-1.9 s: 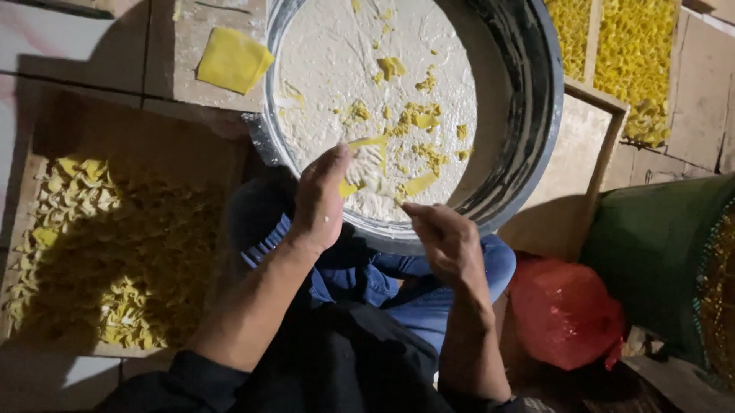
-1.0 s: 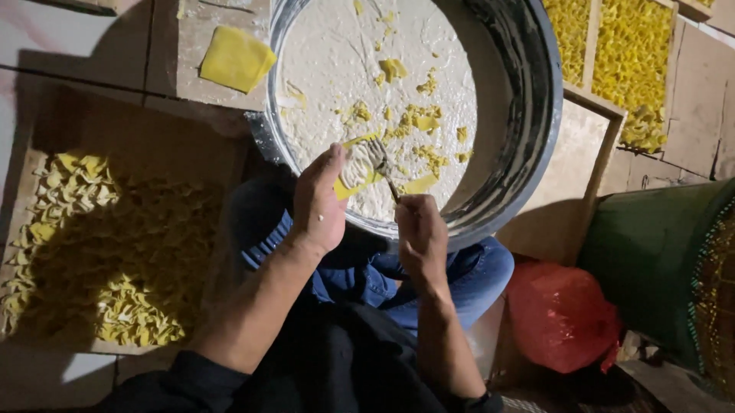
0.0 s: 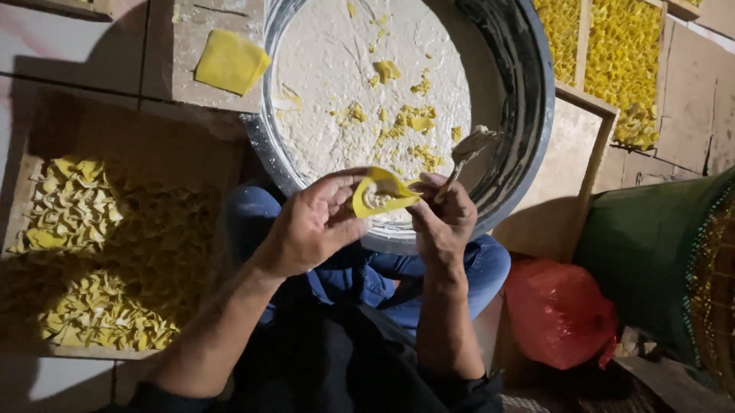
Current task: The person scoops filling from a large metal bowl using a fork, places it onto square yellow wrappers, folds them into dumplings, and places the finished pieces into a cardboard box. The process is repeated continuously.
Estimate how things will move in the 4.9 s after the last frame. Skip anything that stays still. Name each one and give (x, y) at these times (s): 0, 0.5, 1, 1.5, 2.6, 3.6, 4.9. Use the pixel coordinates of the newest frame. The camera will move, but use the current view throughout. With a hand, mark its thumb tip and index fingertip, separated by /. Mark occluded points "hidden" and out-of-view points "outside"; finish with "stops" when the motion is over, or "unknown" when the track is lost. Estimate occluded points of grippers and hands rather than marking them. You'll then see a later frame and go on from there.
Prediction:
metal fork: (459, 164) (441, 185) (414, 150) (301, 119) (310, 117) (317, 115) (386, 216)
yellow dumpling wrapper: (382, 193) (391, 197) (366, 208) (161, 172) hidden hidden hidden
yellow dumpling wrapper: (232, 62) (232, 62) (232, 62) (232, 62) (232, 62) (241, 57) (316, 148)
left hand: (377, 227)/(376, 175) (385, 203)/(385, 197) (354, 206)/(367, 196) (160, 180)/(160, 172) (47, 137)/(35, 125) (226, 72)/(231, 88) (312, 132)/(315, 138)
right hand: (408, 199)/(423, 182) (397, 205)/(408, 196) (372, 204)/(397, 168) (296, 159)/(302, 151) (304, 157)/(302, 151) (313, 163)/(308, 152) (421, 221)/(405, 224)

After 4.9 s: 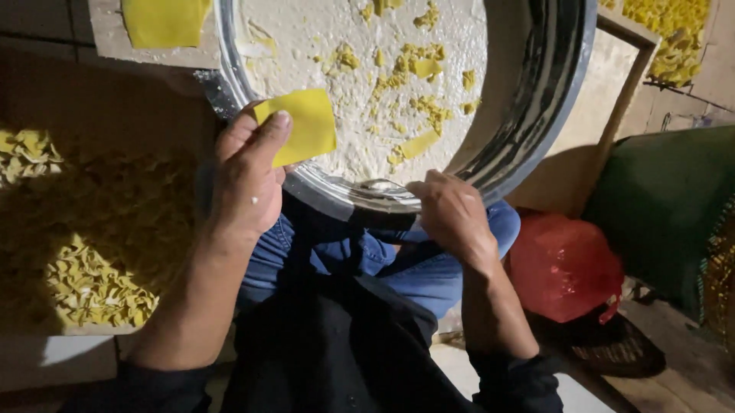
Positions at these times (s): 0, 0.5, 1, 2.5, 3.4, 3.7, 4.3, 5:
metal fork: (388, 188) (389, 191) (387, 153) (413, 188) (437, 170) (423, 170) (448, 151) (447, 163)
yellow dumpling wrapper: (299, 125) (291, 136) (347, 144) (345, 134) (348, 160) (347, 157) (386, 179) (396, 189)
left hand: (291, 107)/(296, 112) (271, 113)/(283, 114) (319, 127)/(344, 130) (307, 116)/(337, 118) (340, 131)/(351, 145) (330, 127)/(344, 139) (372, 168)/(388, 160) (390, 197)/(387, 194)
right hand: (427, 194)/(409, 197) (415, 199)/(404, 200) (409, 201)/(409, 179) (437, 208)/(425, 194) (470, 199)/(461, 188) (451, 194)/(444, 187) (416, 184)/(425, 182) (401, 195)/(418, 190)

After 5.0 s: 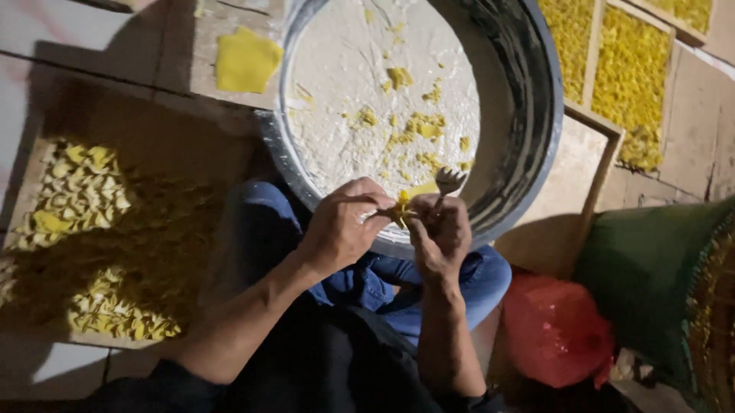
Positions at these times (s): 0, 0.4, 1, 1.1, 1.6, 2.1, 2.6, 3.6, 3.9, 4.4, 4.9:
metal fork: (443, 189) (414, 168) (367, 155) (358, 153) (357, 152) (361, 146) (346, 138) (382, 209) (375, 211) (371, 180) (392, 186)
yellow dumpling wrapper: (401, 208) (369, 210) (166, 152) (184, 155) hidden hidden hidden hidden hidden hidden hidden
yellow dumpling wrapper: (247, 61) (247, 61) (247, 61) (247, 61) (247, 61) (247, 61) (246, 63) (319, 149) (307, 151) (353, 162) (366, 172)
left hand: (396, 214)/(394, 210) (362, 216)/(372, 194) (169, 158)/(164, 152) (185, 161)/(180, 157) (228, 185)/(226, 191) (234, 93)/(227, 84) (231, 71)/(231, 99) (302, 130)/(311, 135) (295, 130)/(304, 137) (320, 147)/(338, 148) (342, 155)/(354, 169)
right hand: (404, 214)/(419, 210) (375, 208)/(401, 183) (341, 191)/(359, 173) (338, 192)/(355, 172) (334, 196)/(349, 172) (338, 172)/(340, 184) (336, 175)/(331, 171) (420, 219)/(410, 229) (401, 223)/(390, 216) (390, 219)/(392, 201) (423, 210)/(415, 202)

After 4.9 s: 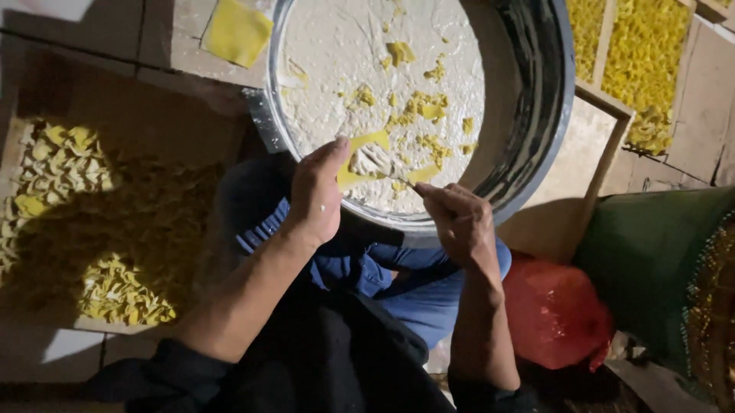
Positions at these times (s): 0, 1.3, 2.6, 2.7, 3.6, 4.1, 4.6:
metal fork: (393, 173) (400, 204) (403, 199) (401, 200) (420, 199) (469, 199) (461, 192)
yellow dumpling wrapper: (365, 158) (346, 147) (368, 218) (367, 219) (370, 195) (391, 199) (382, 212)
left hand: (340, 140)/(353, 155) (327, 125)/(347, 131) (381, 189)/(366, 219) (381, 190)/(365, 222) (363, 167)/(371, 178) (376, 215)/(378, 190) (375, 212)/(374, 209)
right hand: (425, 198)/(417, 190) (421, 222)/(412, 210) (445, 203)/(426, 202) (445, 204)/(425, 203) (387, 205)/(394, 198) (404, 210)/(419, 196) (383, 215)/(404, 204)

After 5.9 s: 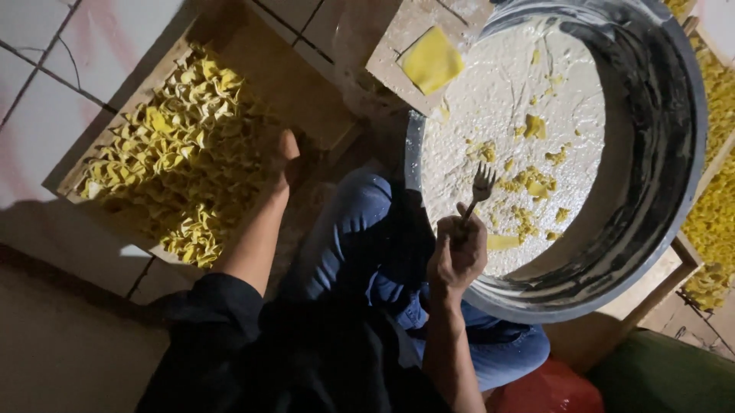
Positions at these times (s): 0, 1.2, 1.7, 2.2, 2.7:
metal fork: (477, 195) (491, 187) (474, 247) (458, 244) (483, 223)
yellow dumpling wrapper: (432, 61) (417, 58) (471, 171) (462, 176) (486, 199)
left hand: (295, 140)/(292, 133) (407, 41)/(412, 39) (464, 148)/(464, 151) (462, 153)/(456, 150) (469, 170)/(473, 173)
right hand: (445, 223)/(462, 207) (474, 227)/(480, 207) (480, 259)/(468, 252) (480, 264)/(467, 251) (479, 268)/(498, 252)

